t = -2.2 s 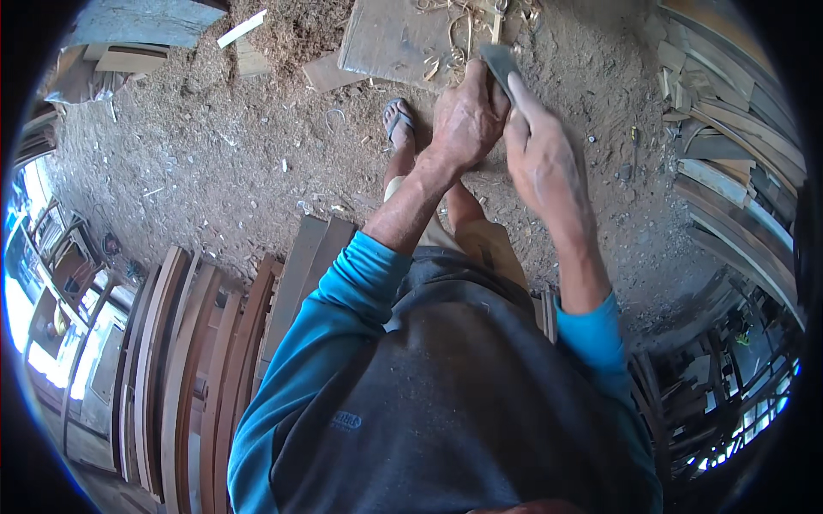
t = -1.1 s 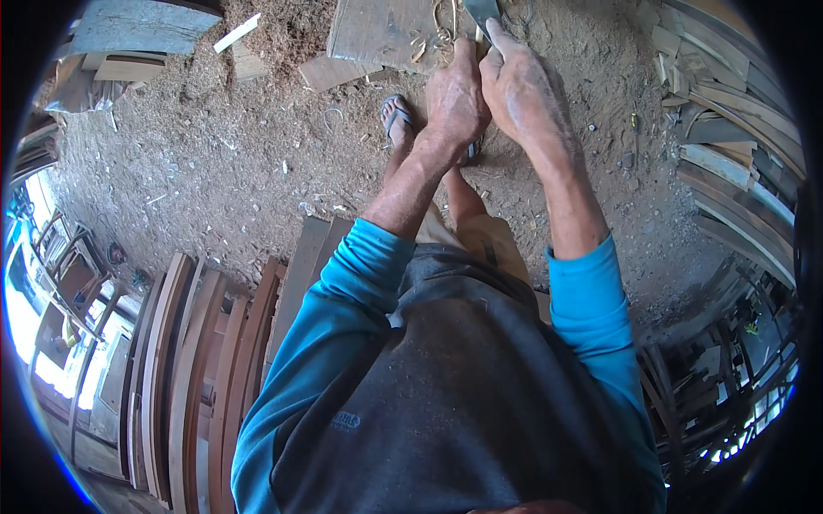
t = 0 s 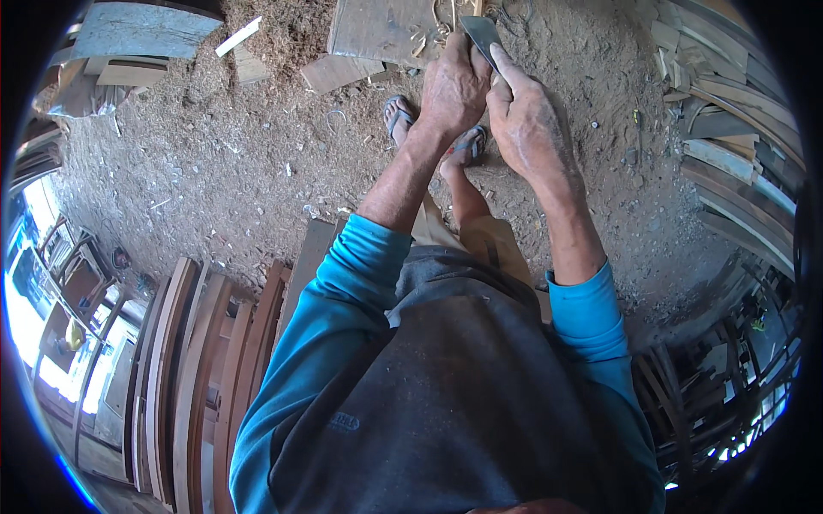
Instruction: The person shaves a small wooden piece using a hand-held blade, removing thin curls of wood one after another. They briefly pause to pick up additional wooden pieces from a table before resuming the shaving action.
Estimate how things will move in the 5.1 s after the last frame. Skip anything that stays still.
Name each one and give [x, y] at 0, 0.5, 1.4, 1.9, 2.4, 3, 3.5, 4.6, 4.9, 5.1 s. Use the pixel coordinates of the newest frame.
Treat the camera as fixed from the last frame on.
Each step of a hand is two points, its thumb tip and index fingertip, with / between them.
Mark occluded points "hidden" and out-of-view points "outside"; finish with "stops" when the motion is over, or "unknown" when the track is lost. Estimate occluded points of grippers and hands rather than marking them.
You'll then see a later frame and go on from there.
wide-bladed carving knife: [485, 41] [487, 26] [490, 17] [485, 8] [486, 18] [474, 20] [496, 29] [476, 10] [473, 17] [487, 19]
small thin wooden stick: [477, 10] [477, 36] [475, 26] [474, 29] [469, 26] [460, 31] [461, 22] [460, 19] [456, 18] [469, 19]
left hand: [487, 47]/[472, 50] [487, 51]/[473, 52] [491, 52]/[473, 51] [490, 50]/[473, 51] [475, 38]/[477, 50] [468, 37]/[481, 45] [459, 31]/[474, 48] [491, 49]/[486, 41] [478, 41]/[483, 40] [469, 27]/[489, 52]
right hand: [499, 79]/[498, 50] [494, 58]/[501, 37] [502, 52]/[503, 28] [494, 41]/[495, 20] [498, 54]/[500, 28] [482, 59]/[487, 31] [501, 68]/[498, 53] [482, 45]/[485, 27] [485, 49]/[489, 27] [500, 57]/[502, 37]

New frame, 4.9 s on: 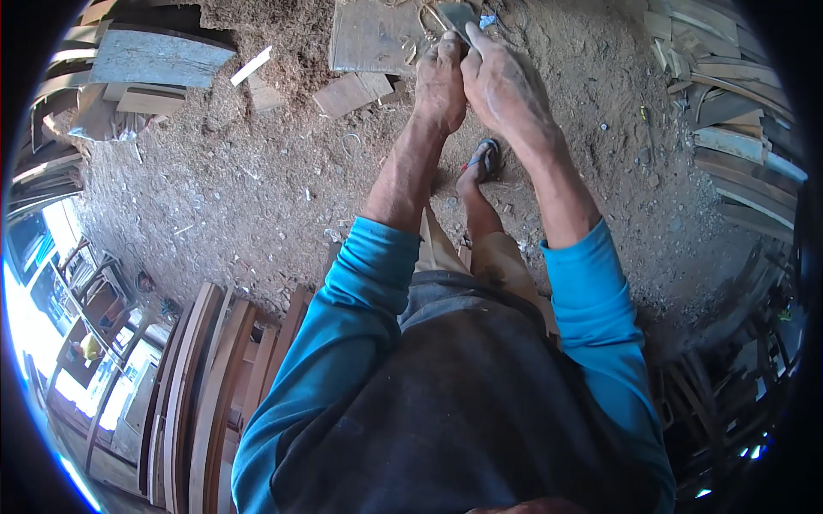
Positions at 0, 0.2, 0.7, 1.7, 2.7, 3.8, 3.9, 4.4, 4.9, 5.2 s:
wide-bladed carving knife: [460, 22] [473, 21] [472, 28] [467, 11] [466, 11] [537, 86] [575, 95] [622, 84] [509, 14] [517, 49]
small thin wooden stick: [446, 26] [458, 25] [460, 30] [464, 29] [462, 31] [486, 85] [526, 96] [550, 169] [485, 87] [466, 47]
left hand: [469, 44]/[476, 45] [459, 32]/[481, 54] [460, 35]/[474, 64] [471, 41]/[473, 49] [465, 38]/[479, 50] [486, 115]/[528, 100] [502, 107]/[535, 88] [495, 188]/[494, 183] [461, 131]/[478, 138] [466, 76]/[477, 77]
right hand: [474, 49]/[478, 30] [489, 55]/[491, 38] [481, 60]/[483, 40] [481, 41]/[480, 21] [472, 40]/[479, 22] [522, 145]/[523, 139] [553, 156]/[557, 146] [602, 163]/[606, 145] [524, 69]/[525, 70] [536, 87]/[541, 71]

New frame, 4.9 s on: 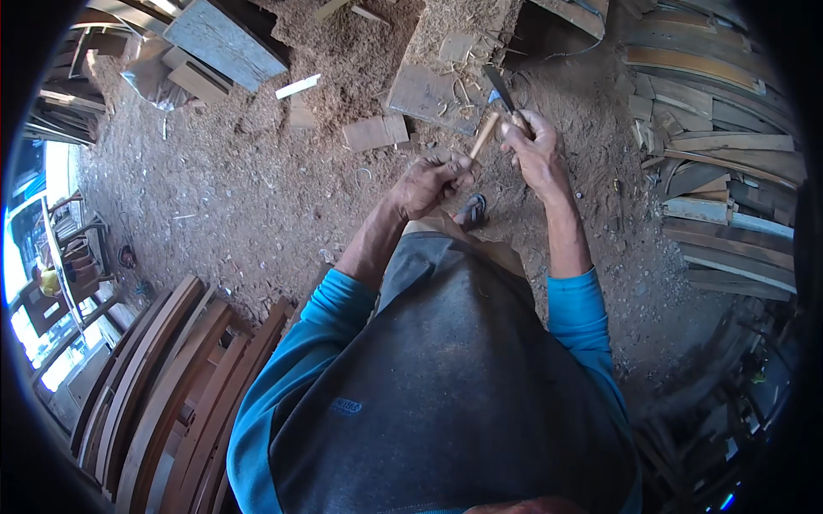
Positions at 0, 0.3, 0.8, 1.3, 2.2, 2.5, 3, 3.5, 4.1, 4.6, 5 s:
wide-bladed carving knife: [504, 95] [507, 117] [489, 121] [492, 126] [489, 121] [489, 124] [484, 110] [483, 107] [483, 105] [482, 89] [494, 101]
small thin wooden stick: [484, 136] [475, 113] [476, 94] [479, 97] [482, 96] [480, 97] [478, 90] [480, 99] [480, 94] [480, 105] [484, 106]
left hand: [465, 159]/[474, 167] [472, 131]/[479, 134] [471, 113]/[474, 102] [479, 117]/[477, 106] [484, 119]/[482, 108] [484, 119]/[484, 110] [485, 119]/[486, 110] [482, 119]/[480, 107] [481, 120]/[480, 110] [481, 118]/[483, 106] [487, 125]/[493, 112]
right hand: [507, 127]/[508, 129] [515, 142]/[520, 134] [498, 146]/[498, 131] [504, 149]/[501, 134] [504, 146]/[500, 133] [502, 149]/[499, 136] [492, 134]/[491, 122] [503, 107]/[503, 99] [497, 134]/[497, 122] [487, 111]/[490, 101] [506, 121]/[503, 107]

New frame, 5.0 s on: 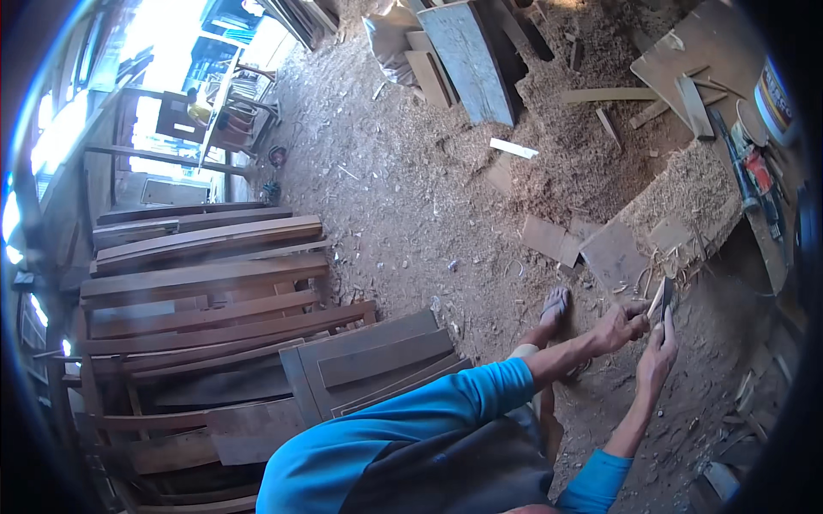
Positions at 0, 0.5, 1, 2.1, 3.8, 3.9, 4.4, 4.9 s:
wide-bladed carving knife: [666, 299] [646, 328] [650, 319] [655, 313] [658, 298] [663, 288] [668, 305] [651, 314]
small thin wooden stick: [656, 299] [657, 288] [659, 285] [660, 282] [664, 276] [653, 296] [655, 291] [658, 284]
left hand: [646, 321]/[658, 309] [647, 306]/[654, 293] [647, 306]/[654, 298] [647, 312]/[654, 300] [646, 308]/[652, 300] stops
right hand: [662, 327]/[669, 309] [637, 358]/[645, 340] [642, 346]/[650, 329] [648, 342]/[656, 325] [649, 326]/[660, 310] [654, 314]/[663, 301] [663, 332]/[668, 320] [636, 342]/[651, 324]

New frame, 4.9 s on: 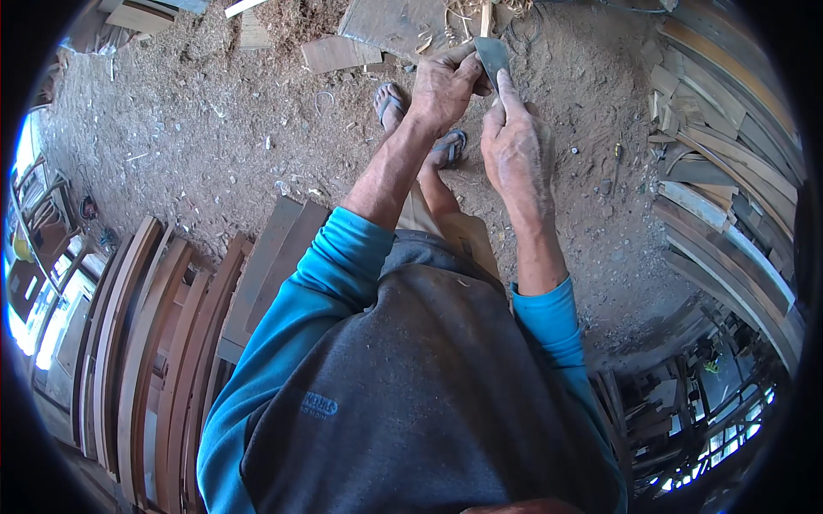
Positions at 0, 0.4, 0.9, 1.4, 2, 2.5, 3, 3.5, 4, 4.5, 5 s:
wide-bladed carving knife: [495, 63] [493, 57] [498, 55] [496, 46] [492, 60] [493, 47] [499, 24] [494, 49] [495, 46] [495, 41] [493, 55]
left hand: [481, 54]/[492, 51] [482, 54]/[493, 45] [483, 55]/[491, 44] [485, 56]/[493, 46] [486, 60]/[497, 67] [485, 58]/[498, 50] [485, 55]/[493, 42] [482, 54]/[488, 40] stops
right hand: [494, 105]/[505, 75] [493, 93]/[502, 65] [504, 87]/[509, 63] [504, 83]/[511, 60] [495, 101]/[502, 75] [502, 80]/[509, 55] [505, 63]/[510, 45] [498, 85]/[503, 61] [503, 82]/[507, 59] [500, 76]/[505, 56] [500, 94]/[506, 69]

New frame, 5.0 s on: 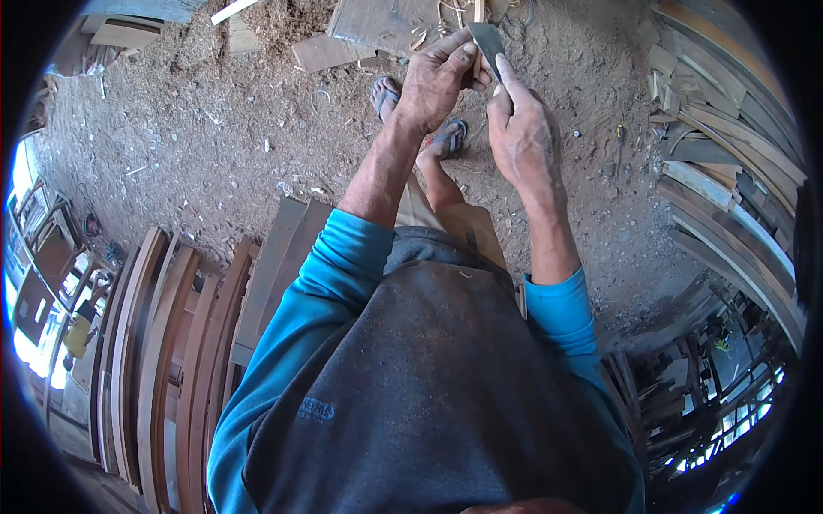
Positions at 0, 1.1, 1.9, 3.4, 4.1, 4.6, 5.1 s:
wide-bladed carving knife: [490, 48] [506, 27] [520, 46] [498, 62] [493, 61] [492, 59] [489, 53]
small thin wooden stick: [478, 18] [479, 45] [485, 98] [482, 20] stops
left hand: [472, 46]/[481, 29] [463, 64]/[479, 59] [449, 89]/[460, 94] [480, 60]/[489, 49] [475, 54]/[486, 42] [476, 53]/[487, 43] [479, 55]/[491, 50]
right hand: [499, 88]/[504, 61] [512, 53]/[511, 47] [513, 96]/[519, 87] [514, 105]/[510, 85] [507, 96]/[503, 76] stops

